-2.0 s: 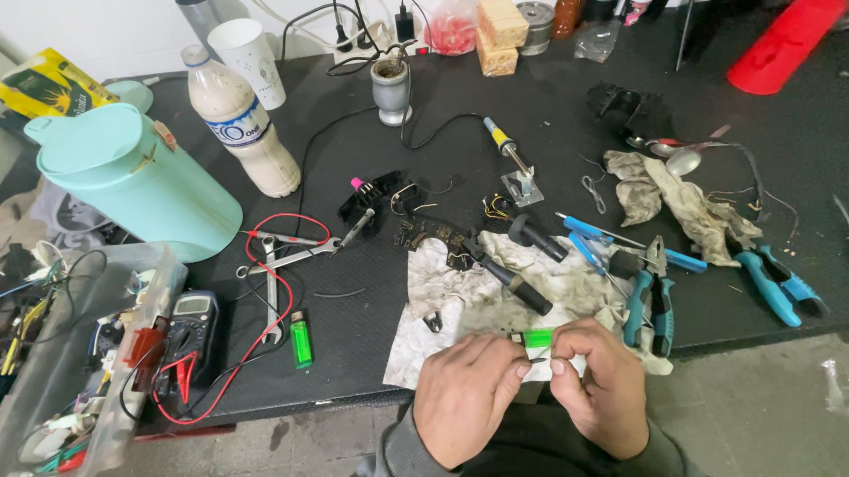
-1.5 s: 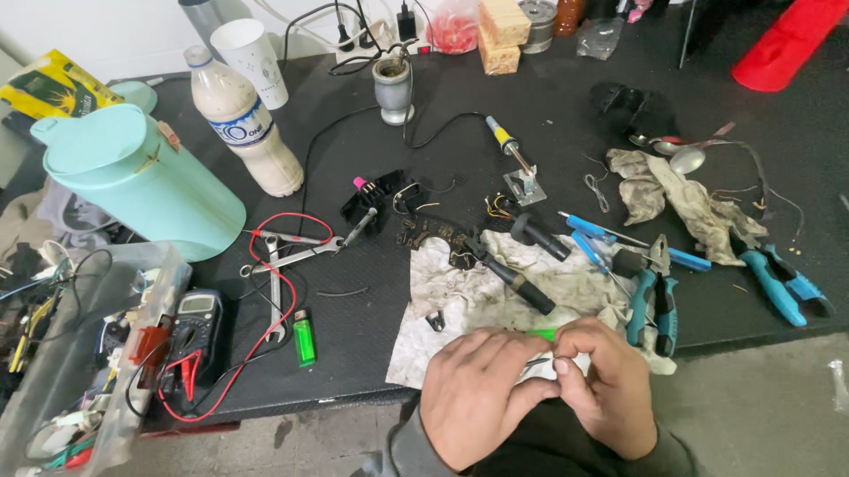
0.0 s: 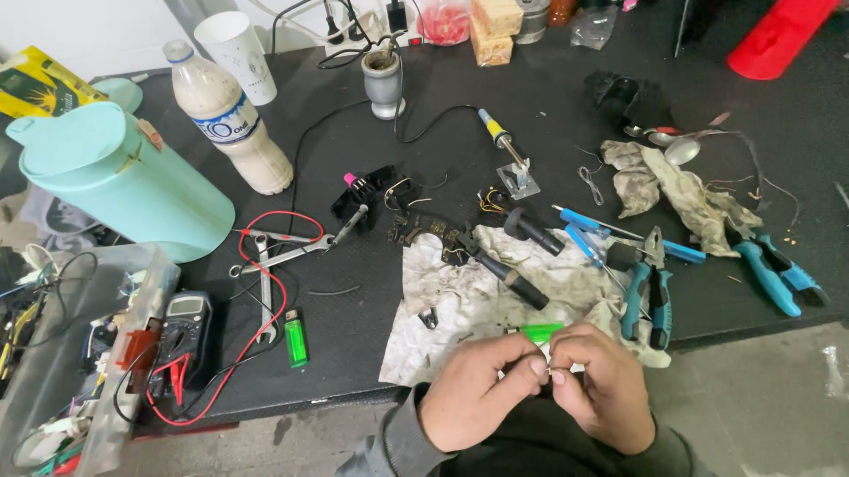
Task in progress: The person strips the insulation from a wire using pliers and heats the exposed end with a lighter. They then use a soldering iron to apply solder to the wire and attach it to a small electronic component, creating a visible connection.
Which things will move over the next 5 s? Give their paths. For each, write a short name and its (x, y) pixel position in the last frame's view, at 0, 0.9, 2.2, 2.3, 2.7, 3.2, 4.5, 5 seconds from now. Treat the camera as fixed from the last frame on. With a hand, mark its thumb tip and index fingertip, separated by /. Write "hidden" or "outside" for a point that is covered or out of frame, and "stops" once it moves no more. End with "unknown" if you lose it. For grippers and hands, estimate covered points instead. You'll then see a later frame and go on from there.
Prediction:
black switch stalk with yellow wires: (519, 223) (519, 223) (482, 193) (482, 194) (502, 204) (503, 208) (511, 191) (521, 196)
short thin black wire: (547, 370) (532, 347) (462, 192) (462, 193) (481, 188) (480, 186) (484, 189) (489, 192)
left hand: (540, 366)/(543, 367) (530, 352)/(521, 348) (470, 195)/(468, 187) (469, 195)/(466, 188) (480, 194)/(479, 185) (485, 192)/(479, 177) (488, 193)/(488, 187) (494, 195)/(494, 193)
right hand: (551, 369)/(558, 360) (539, 358)/(544, 344) (493, 211)/(495, 185) (493, 210)/(496, 187) (501, 201)/(507, 184) (499, 201)/(494, 190) (508, 205)/(506, 166) (506, 206)/(502, 191)

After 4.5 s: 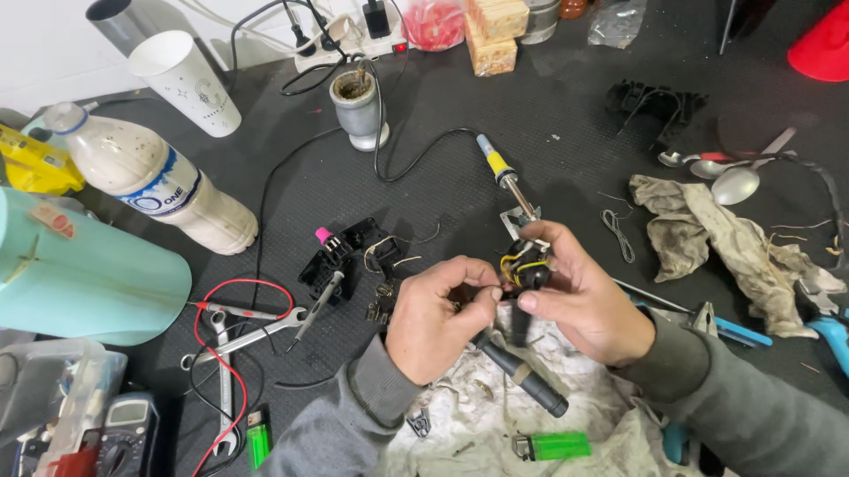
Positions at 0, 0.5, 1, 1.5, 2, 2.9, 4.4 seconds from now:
black switch stalk with yellow wires: (525, 281) (536, 284) (540, 277) (545, 309) (545, 289) (546, 288) (545, 311)
short thin black wire: (488, 289) (495, 292) (495, 298) (494, 304) hidden hidden (495, 311)
left hand: (495, 294)/(494, 284) (503, 297)/(502, 292) (506, 310)/(514, 287) (505, 313)/(515, 318) (501, 312)/(500, 292) (517, 325)/(502, 300) (513, 324)/(512, 322)
right hand: (521, 303)/(518, 242) (520, 297)/(513, 275) (527, 291)/(519, 262) (529, 321)/(527, 295) (527, 312)/(524, 283) (532, 315)/(526, 285) (525, 329)/(523, 299)

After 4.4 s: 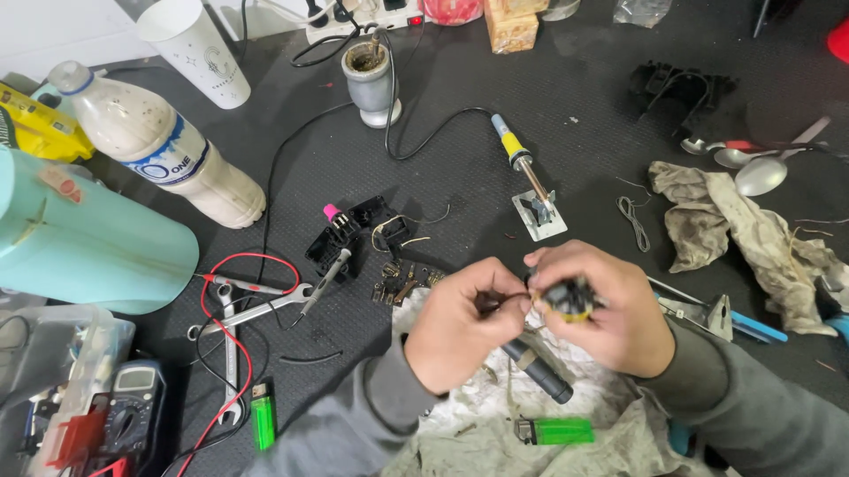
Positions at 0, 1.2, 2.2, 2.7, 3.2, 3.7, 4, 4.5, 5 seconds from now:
black switch stalk with yellow wires: (566, 297) (560, 276) (562, 272) (553, 305) (554, 264) (609, 270) (599, 273) (580, 240) (576, 235)
short thin black wire: (509, 295) hidden hidden (508, 290) (508, 273) (567, 248) (566, 246) (541, 215) (534, 208)
left hand: (528, 309)/(527, 307) (519, 319)/(530, 297) (524, 314)/(528, 294) (519, 302)/(525, 302) (513, 287)/(507, 271) (559, 260)/(542, 251) (556, 260)/(544, 249) (536, 219)/(535, 213) (528, 216)/(531, 210)
right hand: (540, 315)/(540, 284) (543, 304)/(537, 277) (544, 299)/(540, 273) (531, 312)/(532, 282) (544, 277)/(533, 238) (608, 242)/(619, 188) (592, 254)/(600, 218) (579, 218)/(578, 186) (575, 212)/(573, 183)

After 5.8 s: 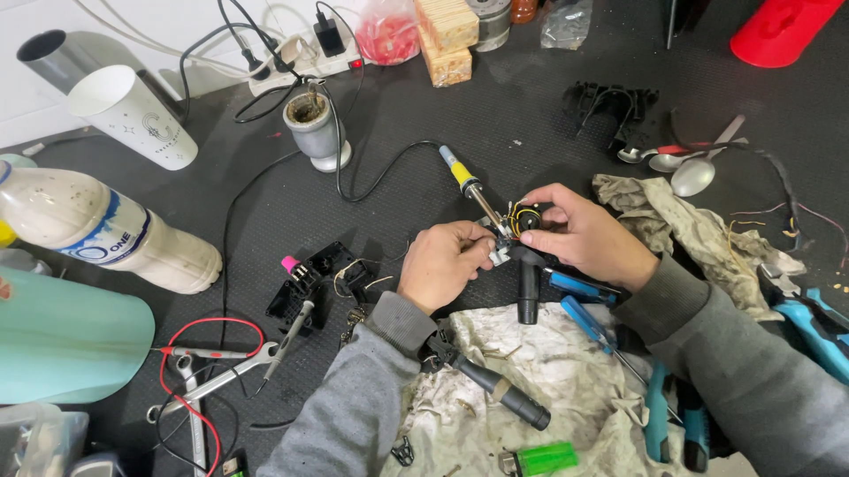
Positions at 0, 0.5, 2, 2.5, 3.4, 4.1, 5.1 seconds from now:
thin piece of solder wire: hidden hidden hidden (565, 214) (517, 230) (515, 229) (522, 219)
right hand: (525, 237)/(520, 208) (538, 246)/(537, 209) (584, 211)/(578, 206) (580, 199)/(580, 204) (525, 232)/(533, 223) (521, 236)/(529, 225) (530, 224)/(532, 214)

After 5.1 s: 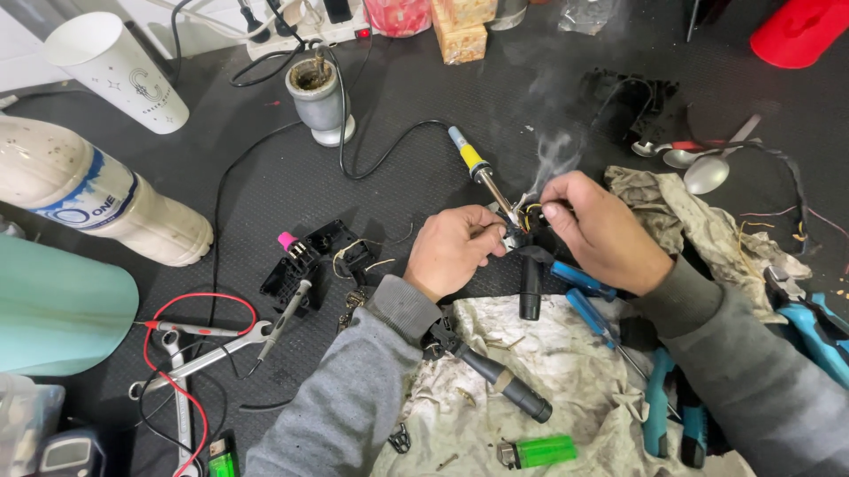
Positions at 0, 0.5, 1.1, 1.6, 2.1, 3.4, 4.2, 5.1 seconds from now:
thin piece of solder wire: (536, 207) (523, 224) (519, 227) (534, 208) (533, 215) (517, 223) hidden hidden
right hand: (546, 212)/(549, 201) (532, 228)/(535, 217) (528, 231)/(530, 218) (546, 209)/(550, 203) (547, 212)/(556, 206) (524, 225)/(534, 219) (573, 202)/(583, 189) (540, 239)/(538, 204)

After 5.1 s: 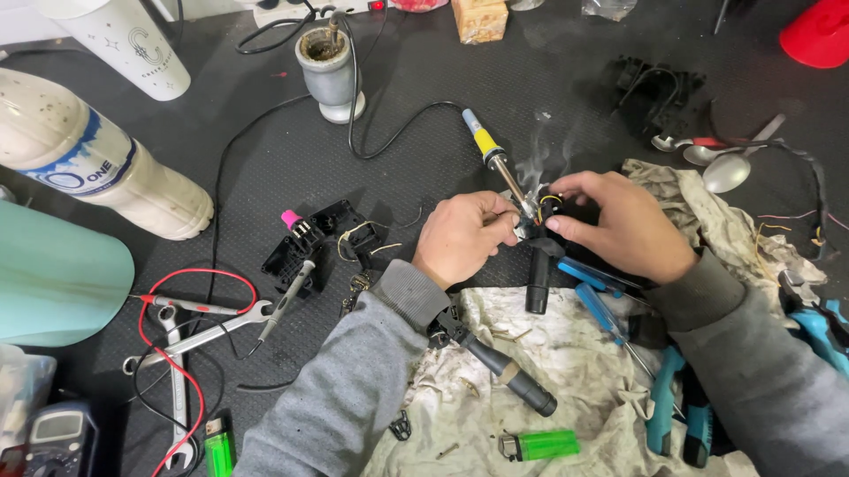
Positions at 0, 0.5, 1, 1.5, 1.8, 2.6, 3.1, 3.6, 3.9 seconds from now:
black switch stalk with yellow wires: (541, 249) (534, 245) (526, 239) (525, 235) (526, 233) (526, 232) (527, 230) (530, 232) (535, 233)
right hand: (554, 227)/(555, 190) (553, 224)/(556, 191) (551, 222)/(558, 191) (551, 220)/(558, 193) (551, 218)/(560, 193) (550, 220)/(561, 197) (552, 219)/(562, 195) (557, 217)/(569, 189) (558, 218)/(573, 189)

